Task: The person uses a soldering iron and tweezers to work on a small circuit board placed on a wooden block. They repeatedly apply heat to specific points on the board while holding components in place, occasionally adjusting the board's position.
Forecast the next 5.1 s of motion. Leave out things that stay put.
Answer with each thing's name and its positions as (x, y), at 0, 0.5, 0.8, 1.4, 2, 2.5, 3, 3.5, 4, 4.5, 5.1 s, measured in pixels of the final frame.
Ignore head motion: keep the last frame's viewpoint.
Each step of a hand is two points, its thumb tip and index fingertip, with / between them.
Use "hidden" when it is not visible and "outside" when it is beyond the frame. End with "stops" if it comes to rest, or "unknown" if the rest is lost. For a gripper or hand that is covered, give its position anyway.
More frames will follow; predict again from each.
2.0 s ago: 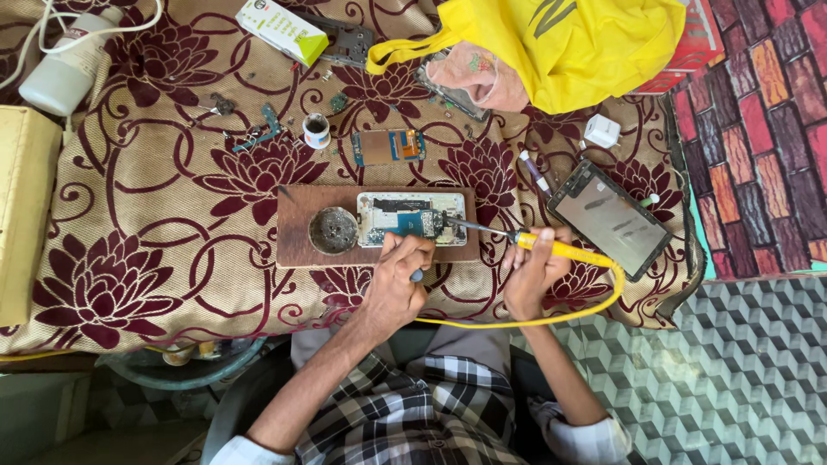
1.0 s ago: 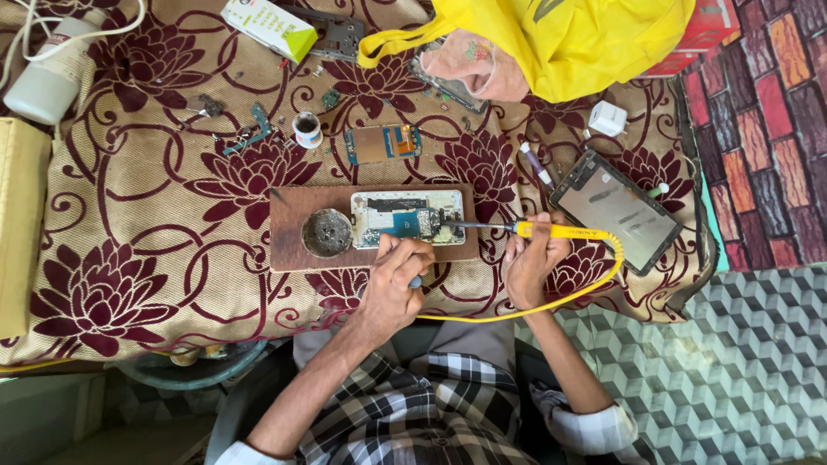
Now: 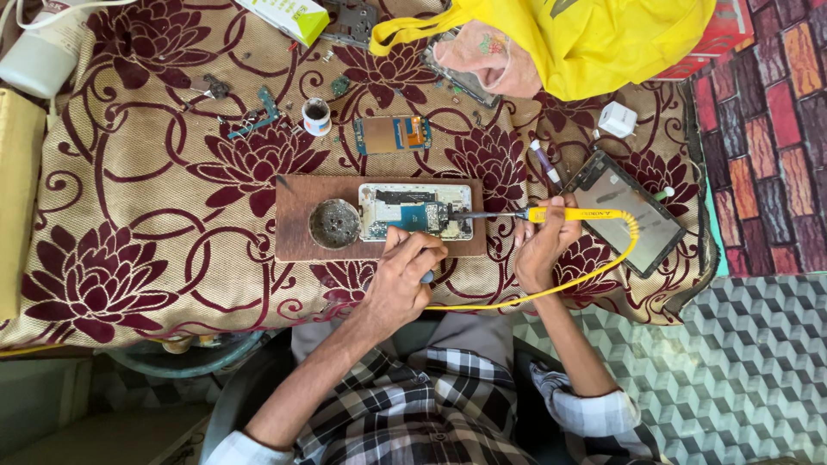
yellow soldering iron: (545, 214) (545, 214) (547, 216) (545, 209) (539, 209) (535, 183) (542, 213) (539, 205) (547, 236) (542, 239) (541, 243)
small screwdriver with blue-grey cap: (428, 270) (429, 270) (430, 268) (427, 269) (430, 271) (430, 270) (420, 269) (431, 273) (402, 260) (415, 272) (415, 274)
left hand: (416, 277)/(439, 255) (418, 276)/(441, 257) (418, 277)/(441, 257) (419, 275)/(442, 253) (419, 275)/(444, 254) (419, 274)/(443, 254) (415, 266)/(435, 247) (419, 275)/(445, 251) (405, 263)/(413, 234) (411, 270)/(434, 255) (414, 268)/(435, 252)
right hand: (556, 200)/(542, 211) (555, 201)/(544, 212) (557, 202)/(545, 213) (554, 194)/(544, 208) (547, 192)/(540, 207) (532, 164)/(532, 185) (544, 197)/(535, 214) (538, 191)/(531, 209) (559, 222)/(542, 231) (554, 230)/(535, 233) (555, 232)/(537, 238)

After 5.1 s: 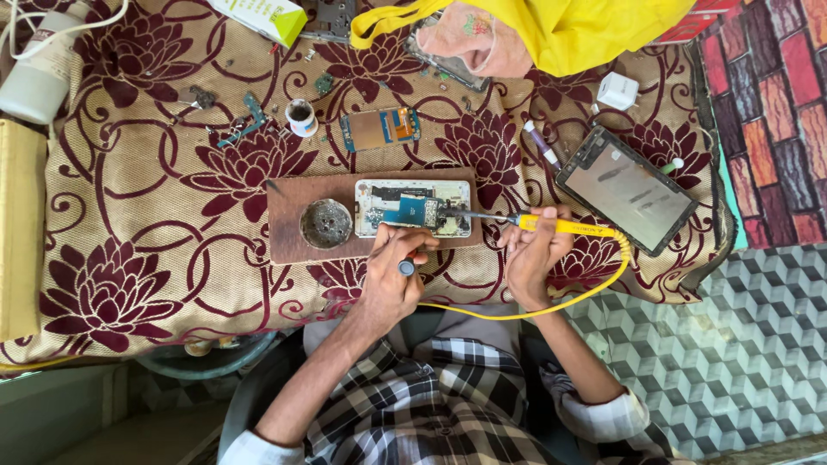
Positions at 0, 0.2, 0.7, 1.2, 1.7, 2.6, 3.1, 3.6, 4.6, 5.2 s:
small screwdriver with blue-grey cap: (408, 264) (408, 263) (416, 265) (420, 265) (422, 266) (429, 266) stops
right hand: (552, 211)/(535, 218) (544, 209)/(531, 217) (536, 210)/(527, 215) (544, 213)/(532, 219) (541, 221)/(529, 220) (539, 215)/(528, 216) (533, 215)/(523, 216) (536, 214)/(526, 218) stops

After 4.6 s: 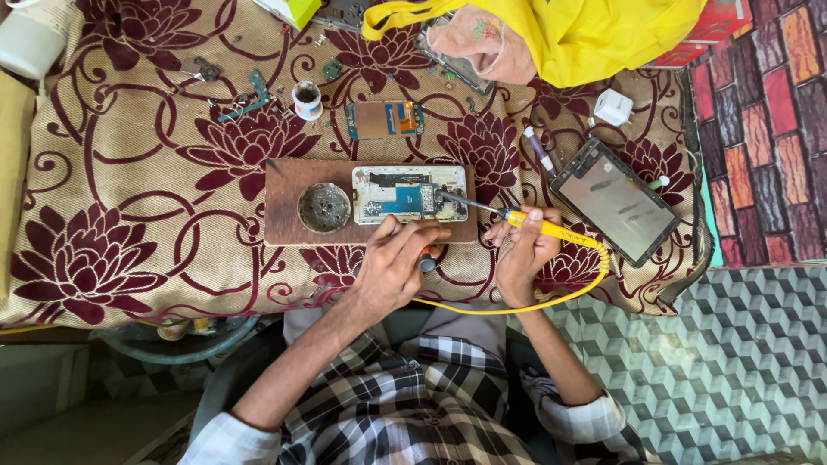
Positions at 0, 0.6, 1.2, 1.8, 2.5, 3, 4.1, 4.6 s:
yellow soldering iron: (527, 222) (528, 220) (530, 223) (535, 219) (545, 213) (506, 265) (373, 268) (385, 266)
small screwdriver with blue-grey cap: (429, 260) (427, 259) (427, 259) (413, 252) (411, 260) (352, 309) (262, 196) (262, 199)
left hand: (413, 255)/(440, 230) (410, 252)/(440, 228) (411, 253)/(440, 230) (405, 258)/(429, 229) (403, 269)/(433, 236) (364, 266)/(377, 268) (272, 198)/(285, 196) (272, 201)/(285, 197)
right hand: (536, 214)/(522, 215) (537, 213)/(521, 215) (539, 213)/(524, 215) (535, 221)/(534, 208) (553, 206)/(534, 213) (481, 247)/(491, 229) (351, 266)/(361, 248) (359, 262)/(369, 240)

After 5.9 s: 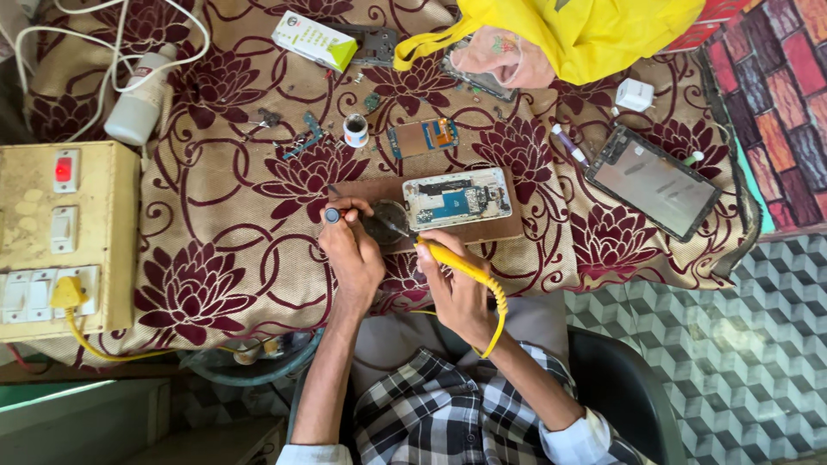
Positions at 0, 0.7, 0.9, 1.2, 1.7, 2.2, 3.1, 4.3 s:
yellow soldering iron: (442, 254) (460, 251) (444, 255) (504, 277) (589, 205) (578, 210) stops
small screwdriver with blue-grey cap: (339, 216) (339, 217) (342, 217) (308, 237) (442, 220) (446, 218) (448, 244) (449, 221)
left hand: (350, 216)/(357, 209) (349, 215)/(358, 211) (351, 220)/(361, 215) (322, 221)/(331, 211) (448, 214)/(456, 215) (450, 216)/(455, 209) (445, 239)/(465, 222) (450, 229)/(456, 188)
right hand: (426, 249)/(429, 233) (441, 245)/(447, 230) (427, 252)/(434, 235) (488, 264)/(503, 251) (605, 194)/(580, 198) (588, 209)/(575, 201) (584, 205)/(573, 195) (592, 204)/(574, 202)

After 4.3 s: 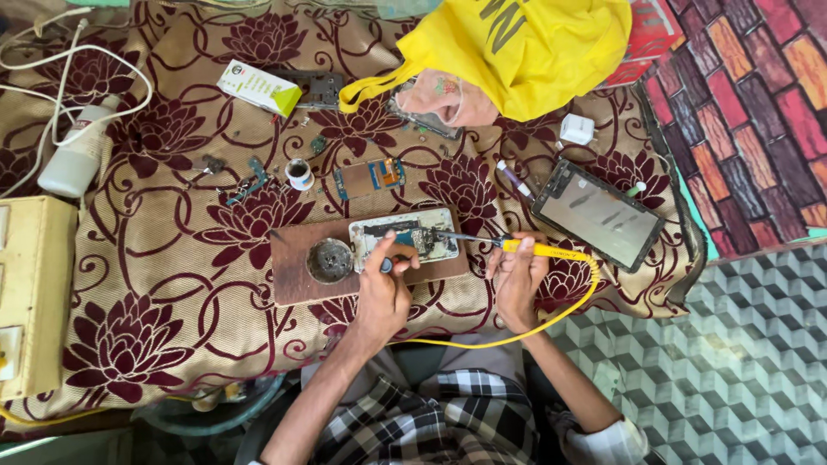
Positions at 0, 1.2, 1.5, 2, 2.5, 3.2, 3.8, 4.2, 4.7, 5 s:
small screwdriver with blue-grey cap: (390, 262) (394, 264) (398, 266) (406, 268) (409, 272) (410, 272) (412, 274) (414, 271) (406, 268) (406, 267)
left hand: (395, 268)/(393, 231) (397, 269)/(398, 236) (399, 269)/(405, 238) (400, 276)/(414, 244) (402, 276)/(414, 247) (404, 276)/(416, 248) (405, 279)/(420, 249) (404, 280)/(421, 251) (399, 275)/(413, 244) (400, 277)/(415, 245)
right hand: (532, 239)/(517, 237) (517, 243)/(506, 238) (515, 243)/(505, 240) (513, 246)/(504, 241) (518, 244)/(508, 247) (514, 250)/(506, 243) (517, 249)/(507, 243) (514, 247)/(504, 246) (517, 244)/(508, 242) (509, 244)/(500, 242)

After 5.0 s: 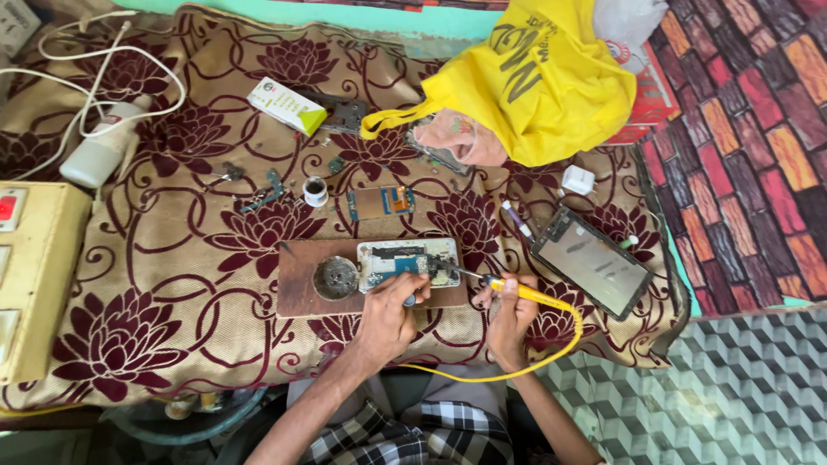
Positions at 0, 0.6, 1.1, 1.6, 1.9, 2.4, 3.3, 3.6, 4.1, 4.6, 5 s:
small screwdriver with blue-grey cap: (412, 297) (408, 303) (415, 308) (386, 298) (394, 290) (392, 291) (395, 293) (393, 291) (396, 295) stops
left hand: (404, 307)/(424, 277) (400, 310)/(421, 278) (401, 310)/(429, 287) (400, 298)/(390, 276) (401, 290)/(395, 268) (399, 291)/(395, 272) (395, 298)/(397, 267) (393, 297)/(395, 266) (396, 298)/(398, 267) (397, 295)/(398, 267) (397, 300)/(403, 274)
right hand: (511, 283)/(502, 281) (504, 283)/(495, 283) (520, 287)/(506, 287) (526, 291)/(512, 285) (521, 289)/(509, 293) (519, 289)/(508, 290) (508, 288)/(498, 285) (512, 289)/(501, 287) (512, 291)/(500, 290) (507, 283)/(498, 285) (506, 280)/(498, 288)

